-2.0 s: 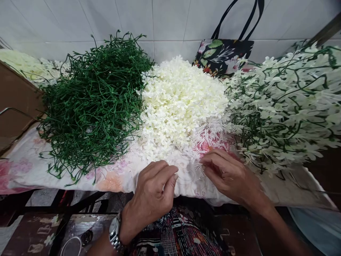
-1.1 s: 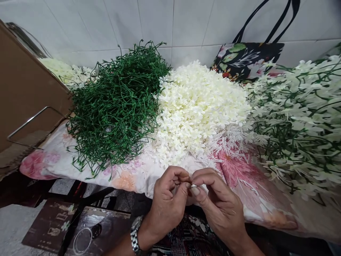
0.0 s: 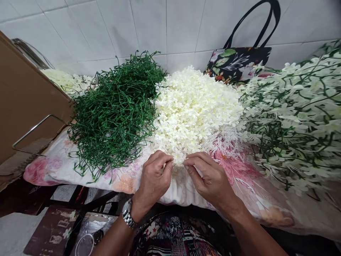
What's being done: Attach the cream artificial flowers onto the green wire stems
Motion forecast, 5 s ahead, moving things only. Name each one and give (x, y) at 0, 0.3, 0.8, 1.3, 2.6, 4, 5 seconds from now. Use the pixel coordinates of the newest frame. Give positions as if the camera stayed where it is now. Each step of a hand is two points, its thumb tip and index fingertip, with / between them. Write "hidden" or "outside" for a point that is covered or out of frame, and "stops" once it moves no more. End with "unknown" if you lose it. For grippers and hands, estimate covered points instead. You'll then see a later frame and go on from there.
cream artificial flower: hidden (160, 166) (165, 179) (166, 181) (181, 173) (171, 201) (173, 201)
small white plastic stamen: (183, 164) (186, 160) (168, 175) (167, 178) hidden hidden hidden
left hand: (170, 161)/(175, 164) (162, 166)/(162, 164) (168, 178)/(165, 172) (167, 175)/(167, 175) (121, 130)/(125, 133) (162, 195)/(171, 205) (167, 196)/(171, 201)
right hand: (190, 165)/(183, 166) (194, 168)/(187, 169) (176, 177)/(169, 178) (173, 178)/(165, 178) (185, 174)/(182, 172) (175, 196)/(172, 204) (178, 197)/(174, 204)

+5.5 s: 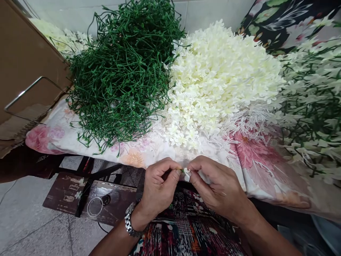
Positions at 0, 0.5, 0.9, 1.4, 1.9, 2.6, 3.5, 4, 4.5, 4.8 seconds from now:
cream artificial flower: (186, 174) (187, 174) (187, 175) (181, 171) (180, 167) (181, 166) (180, 166) (179, 170) stops
green wire stem: (181, 171) (182, 171) (181, 172) (177, 167) (177, 166) (176, 163) (176, 164) stops
left hand: (179, 169)/(183, 177) (178, 169)/(184, 180) (179, 169)/(184, 181) (178, 166)/(179, 172) (177, 165)/(179, 171) (176, 165)/(178, 172) (177, 164)/(179, 171) (173, 167)/(176, 171) (172, 169)/(180, 172) (172, 166)/(179, 171)
right hand: (193, 170)/(189, 176) (191, 169)/(187, 172) (190, 171)/(187, 174) (187, 167)/(184, 169) (186, 165)/(181, 168) (186, 164)/(180, 167) (185, 164)/(179, 168) (186, 170)/(181, 168) (187, 169)/(182, 171) (186, 166)/(180, 169)

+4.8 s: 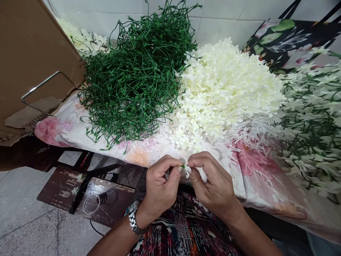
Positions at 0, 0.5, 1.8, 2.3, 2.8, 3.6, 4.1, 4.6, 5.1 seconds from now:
cream artificial flower: (187, 169) (184, 165) (184, 167) (189, 166) (187, 164) (185, 163) (187, 167) (177, 174) (167, 180)
green wire stem: (182, 167) (180, 162) (178, 170) (184, 167) (183, 165) (181, 164) (181, 166) (172, 158) (177, 180)
left hand: (179, 166)/(185, 171) (177, 162)/(182, 168) (183, 166)/(183, 176) (181, 167)/(187, 175) (181, 164)/(187, 174) (181, 164)/(185, 171) (181, 166)/(184, 171) (174, 151)/(176, 151) (188, 180)/(192, 178)
right hand: (193, 167)/(188, 169) (188, 162)/(183, 163) (194, 168)/(186, 165) (196, 164)/(191, 167) (194, 163)/(188, 166) (191, 163)/(187, 166) (196, 168)/(190, 168) (196, 173)/(194, 159) (196, 188)/(181, 183)

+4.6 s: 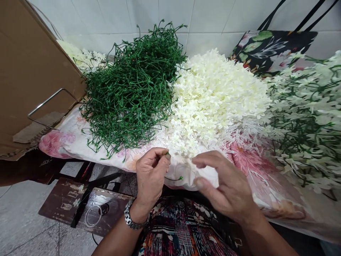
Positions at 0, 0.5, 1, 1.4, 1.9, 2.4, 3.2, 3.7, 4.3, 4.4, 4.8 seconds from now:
cream artificial flower: (173, 178) (164, 185) (162, 158) (166, 153) (204, 164) (188, 156) (179, 161) (176, 160) (175, 162) (176, 162) (175, 166)
green wire stem: (168, 164) (174, 184) (178, 161) (177, 151) (197, 164) (195, 153) (190, 159) (187, 159) stops
cream artificial flower: hidden hidden hidden hidden hidden (201, 154) (197, 159) (197, 160) (197, 163) stops
small white plastic stamen: hidden hidden hidden (218, 153) (207, 152) (203, 153) (200, 157) (201, 156) hidden hidden hidden
left hand: (170, 156)/(171, 156) (185, 184)/(188, 182) (181, 159)/(185, 163) (175, 151)/(181, 153) (184, 159)/(196, 159) (191, 154)/(205, 153) (194, 159)/(198, 160) (193, 160)/(194, 160) (193, 161)/(194, 163) (193, 162)/(194, 164) (190, 161)/(198, 163)
right hand: (190, 177)/(187, 164) (190, 191)/(177, 187) (240, 155)/(229, 153) (226, 154)/(219, 156) (214, 154)/(207, 157) (212, 155)/(204, 158) (206, 159)/(200, 162) (204, 161)/(202, 159) (200, 165)/(196, 161) (201, 164)/(198, 165) (205, 162)/(204, 167)

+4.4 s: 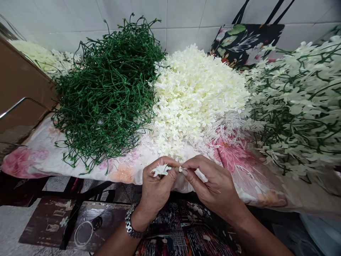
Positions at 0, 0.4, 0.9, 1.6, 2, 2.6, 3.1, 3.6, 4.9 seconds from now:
cream artificial flower: (161, 170) (159, 175) (169, 188) (167, 182) (169, 182) (163, 178) (166, 182) (165, 186) (166, 187)
green wire stem: (172, 169) (171, 167) hidden hidden hidden (170, 171) (172, 174) (173, 179) (173, 180)
cream artificial flower: (182, 170) (184, 169) (179, 172) (174, 168) (172, 167) (176, 169) (176, 171) (177, 177) (177, 178)
left hand: (178, 168)/(180, 169) (174, 167)/(183, 168) (170, 180)/(171, 190) (167, 180)/(164, 185) (166, 182)/(167, 184) (169, 175)/(166, 186) (169, 178)/(165, 188) (169, 182)/(166, 191) (171, 183)/(166, 192)
right hand: (187, 170)/(183, 171) (190, 168)/(189, 172) (188, 170)/(183, 176) (184, 168)/(178, 173) (181, 165)/(177, 173) (181, 176)/(176, 161) (186, 172)/(177, 172) (186, 176)/(177, 178) (187, 181)/(179, 181)

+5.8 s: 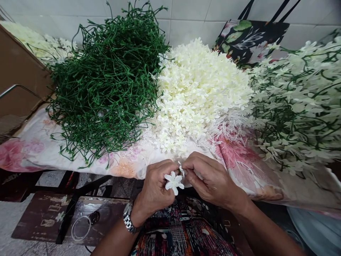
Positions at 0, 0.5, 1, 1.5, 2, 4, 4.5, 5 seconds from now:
cream artificial flower: (174, 182) (178, 179) (159, 179) (176, 180) hidden hidden hidden hidden
cream artificial flower: hidden hidden hidden hidden hidden (173, 158) (175, 162) (178, 167)
left hand: (171, 181)/(173, 185) (171, 180)/(171, 181) (172, 174)/(166, 186) (180, 174)/(185, 182) (166, 161)/(175, 154) (173, 158)/(172, 154) (181, 161)/(176, 159) (182, 164)/(178, 162)
right hand: (189, 169)/(182, 174) (187, 165)/(182, 171) (190, 176)/(184, 169) (195, 169)/(190, 173) (331, 148)/(322, 132) unknown

